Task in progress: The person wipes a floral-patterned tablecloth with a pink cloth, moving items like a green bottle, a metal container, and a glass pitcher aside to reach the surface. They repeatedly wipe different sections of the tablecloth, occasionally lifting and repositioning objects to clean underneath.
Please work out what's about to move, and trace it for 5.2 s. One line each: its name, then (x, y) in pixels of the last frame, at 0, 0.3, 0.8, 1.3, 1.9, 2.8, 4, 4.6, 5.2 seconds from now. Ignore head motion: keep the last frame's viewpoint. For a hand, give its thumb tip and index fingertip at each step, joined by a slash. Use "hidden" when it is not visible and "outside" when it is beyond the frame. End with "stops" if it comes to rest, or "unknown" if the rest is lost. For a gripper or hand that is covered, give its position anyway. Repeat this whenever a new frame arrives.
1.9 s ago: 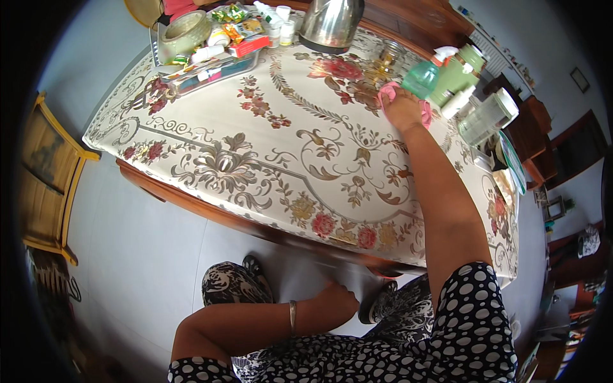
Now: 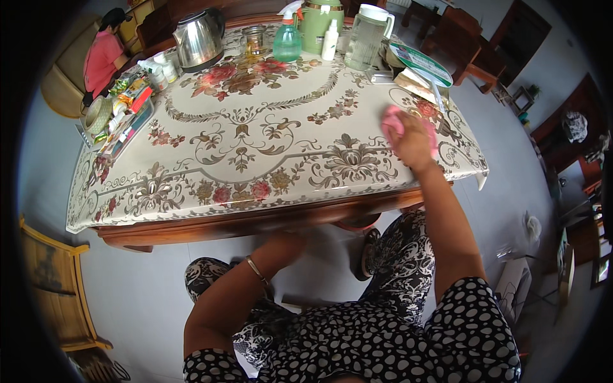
pink cloth: (408, 131) (468, 158) (321, 142) (146, 181) (288, 104) (406, 116) (258, 108) (465, 147) (345, 97)
left hand: (300, 253)/(299, 242) (299, 257)/(297, 254) (315, 262)/(313, 265) (306, 227)/(309, 209) (297, 242)/(296, 239) (305, 267)/(303, 267) (300, 244)/(299, 242) (294, 248)/(294, 246) (307, 261)/(305, 262)
right hand: (396, 129)/(404, 116) (454, 147)/(465, 141) (305, 160)/(304, 132) (134, 212)/(130, 186) (263, 115)/(268, 93) (385, 115)/(397, 102) (233, 125)/(238, 101) (454, 141)/(457, 134) (324, 99)/(333, 83)

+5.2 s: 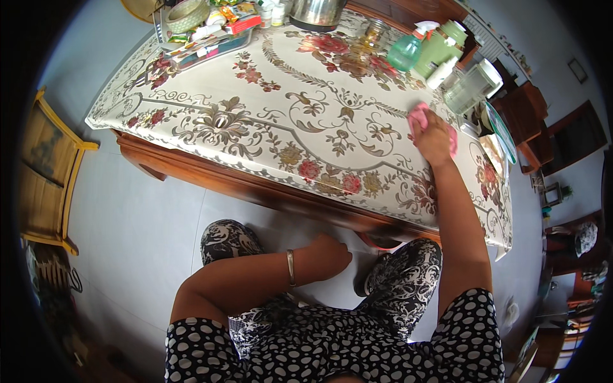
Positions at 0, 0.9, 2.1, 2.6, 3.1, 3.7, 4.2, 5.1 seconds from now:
pink cloth: (431, 128) (372, 93) (458, 198) (272, 131) (201, 123) (433, 202) (503, 235) (356, 147)
left hand: (335, 262)/(332, 262) (329, 249)/(335, 240) (331, 260)/(329, 258) (352, 249)/(355, 244) (355, 240)/(368, 226) (329, 256)/(336, 244) (319, 256)/(324, 246) (333, 263)/(331, 263)
right hand: (413, 121)/(424, 110) (345, 91)/(354, 77) (442, 198)/(455, 179) (250, 163)/(242, 125) (183, 151)/(172, 132) (423, 221)/(420, 197) (502, 244)/(507, 228) (336, 175)/(331, 134)

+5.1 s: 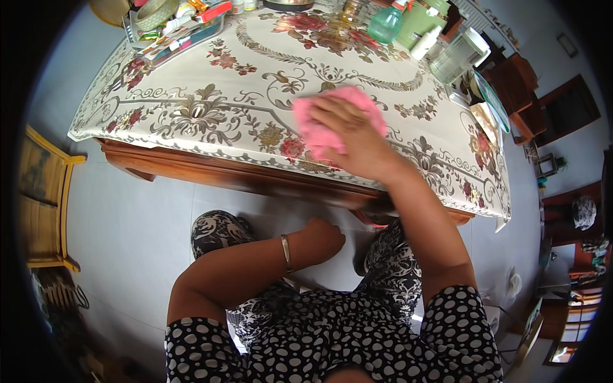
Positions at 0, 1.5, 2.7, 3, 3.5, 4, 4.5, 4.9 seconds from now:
pink cloth: (339, 122) (502, 189) (362, 53) (277, 40) (259, 77) (468, 146) (485, 170) (408, 135)
left hand: (328, 245)/(327, 245) (308, 241)/(310, 228) (324, 257)/(325, 253) (327, 251)/(326, 249) (330, 231)/(326, 230) (328, 233)/(327, 228) (322, 244)/(323, 244) (356, 248)/(361, 238)
right hand: (321, 153)/(311, 111) (496, 177)/(503, 175) (335, 49)/(350, 40) (245, 49)/(260, 36) (237, 103)/(230, 73) (462, 145)/(467, 132) (476, 165)/(486, 158) (386, 149)/(392, 117)

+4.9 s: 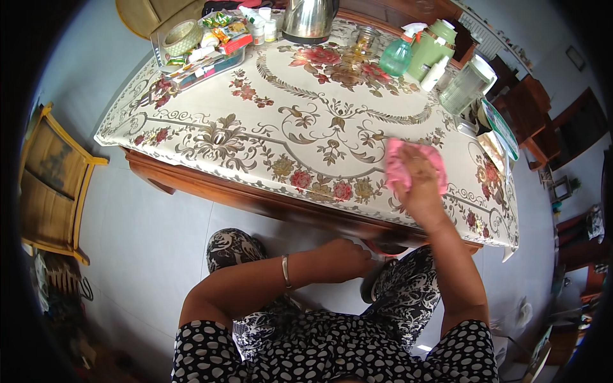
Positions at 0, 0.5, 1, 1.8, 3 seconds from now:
pink cloth: (415, 168) (437, 175) (432, 197) (430, 201) (435, 198)
glass tea mug: (364, 42) (364, 42) (364, 42) (358, 44) (259, 65)
left hand: (360, 274)/(365, 265) (375, 256)/(389, 248) (343, 36)/(344, 38) (348, 35)/(346, 44) (251, 49)/(219, 63)
right hand: (393, 181)/(399, 151) (420, 189)/(426, 160) (407, 220)/(419, 182) (413, 223)/(419, 191) (412, 214)/(426, 184)

